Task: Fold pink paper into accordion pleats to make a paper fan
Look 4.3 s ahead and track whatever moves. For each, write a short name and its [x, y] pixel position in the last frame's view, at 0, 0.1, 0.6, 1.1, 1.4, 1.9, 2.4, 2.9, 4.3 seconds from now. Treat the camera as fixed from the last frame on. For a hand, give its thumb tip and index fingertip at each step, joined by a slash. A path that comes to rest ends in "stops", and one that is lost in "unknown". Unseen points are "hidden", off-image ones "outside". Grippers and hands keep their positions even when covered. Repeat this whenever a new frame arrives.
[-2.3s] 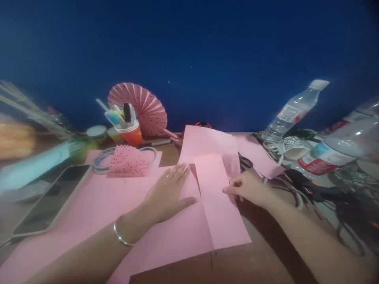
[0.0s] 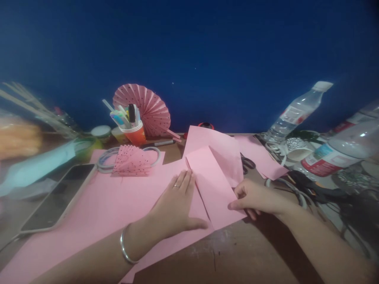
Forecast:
large pink paper sheet: [163, 215] [163, 215] [163, 213] [164, 212] [176, 228] [179, 234] [180, 237] [201, 225] [201, 218]
narrow pink paper strip: [214, 187] [215, 187] [217, 190] [214, 169] [221, 162] [223, 157] stops
left hand: [206, 226]/[194, 175] [206, 237]/[196, 176] unknown
right hand: [229, 207]/[244, 211] [230, 207]/[244, 211] [232, 209]/[245, 212] [233, 177]/[232, 177] [249, 167]/[247, 164] [216, 205]/[211, 192] [217, 204]/[214, 183] [232, 193]/[228, 194] [237, 191]/[230, 178]

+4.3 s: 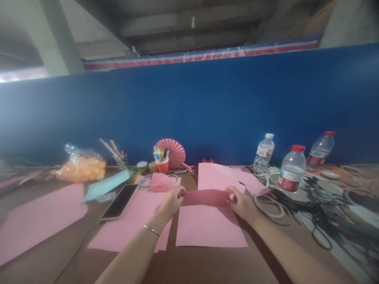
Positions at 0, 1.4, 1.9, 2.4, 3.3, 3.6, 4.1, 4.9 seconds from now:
large pink paper sheet: [208, 216] [206, 203] [209, 205] [212, 205] [209, 196] stops
left hand: [179, 198]/[185, 194] [185, 194]/[183, 195] [201, 207]/[208, 192] [204, 207]/[209, 193] [205, 208]/[208, 190] stops
right hand: [231, 198]/[226, 189] [228, 197]/[227, 201] [228, 198]/[229, 206] [232, 207]/[228, 204] [232, 195]/[228, 195] [230, 198]/[227, 196] [231, 201]/[225, 197] [232, 202]/[226, 197]

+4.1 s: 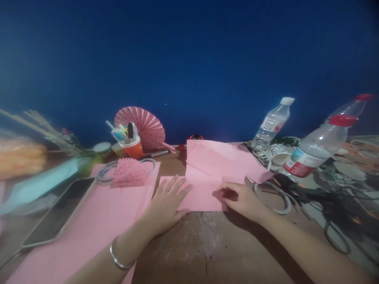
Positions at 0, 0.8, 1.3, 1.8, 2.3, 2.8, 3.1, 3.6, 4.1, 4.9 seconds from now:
left hand: [187, 208]/[192, 186] [187, 208]/[192, 186] [188, 208]/[192, 186] [187, 208]/[192, 186] [188, 209]/[192, 187] [175, 200]/[182, 183] [174, 205]/[182, 184] [174, 199]/[187, 192] [178, 208]/[186, 190] [177, 205]/[185, 188]
right hand: [225, 198]/[217, 193] [226, 199]/[218, 193] [226, 200]/[219, 193] [226, 202]/[219, 200] [223, 208]/[219, 208] [222, 208]/[221, 212] [224, 207]/[223, 210] [225, 208]/[225, 213] stops

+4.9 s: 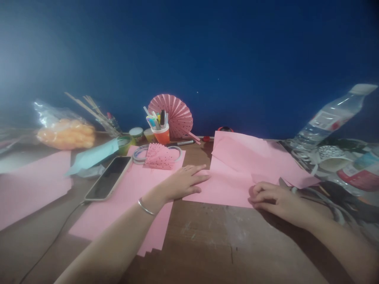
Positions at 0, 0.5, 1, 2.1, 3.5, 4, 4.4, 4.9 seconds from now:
left hand: [203, 191]/[211, 177] [201, 189]/[210, 176] [200, 187]/[209, 177] [202, 197]/[214, 186] [202, 196]/[213, 185] [201, 195]/[214, 185] [203, 200]/[226, 203] [215, 203]/[225, 205]

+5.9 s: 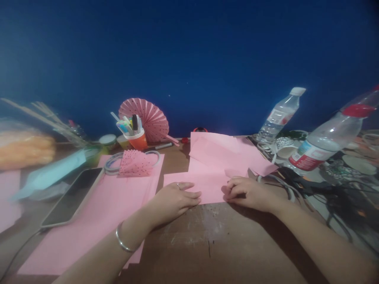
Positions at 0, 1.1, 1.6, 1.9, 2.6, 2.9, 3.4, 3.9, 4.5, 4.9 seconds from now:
large pink paper sheet: [196, 188] [196, 195] [194, 196] [194, 195] [193, 194] [194, 194] [202, 188] [201, 196] stops
left hand: [191, 203]/[204, 204] [187, 207]/[197, 188] [182, 204]/[189, 180] [182, 203]/[189, 179] [182, 204]/[175, 181] [182, 203]/[170, 181] [186, 174]/[186, 177] [192, 214]/[197, 190] [169, 180]/[171, 176] [171, 181]/[172, 176]
right hand: [229, 201]/[227, 203] [202, 200]/[192, 180] unknown

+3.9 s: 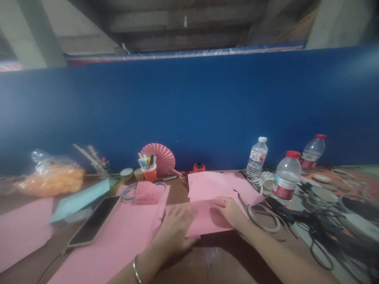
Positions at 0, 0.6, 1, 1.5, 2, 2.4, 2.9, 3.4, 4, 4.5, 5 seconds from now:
large pink paper sheet: [201, 218] [203, 220] [202, 221] [203, 220] [203, 220] [204, 221] [203, 220] [201, 219] [200, 218] [198, 207] [199, 223]
left hand: [195, 235]/[198, 212] [177, 205]/[178, 203] [178, 206]/[179, 203] [177, 206]/[178, 203] [178, 206]/[179, 204] [178, 207]/[178, 205] [177, 207]/[178, 205] [175, 206]/[176, 204] [176, 204]/[177, 202] [171, 200]/[173, 197] unknown
right hand: [213, 205]/[212, 207] [222, 198]/[223, 202] [222, 199]/[223, 197] [222, 198]/[223, 198] [222, 199]/[222, 200] [222, 199]/[223, 199] [222, 199]/[223, 200] [222, 200]/[223, 196] [222, 200]/[224, 193] [222, 196]/[223, 198] [225, 238]/[223, 243]

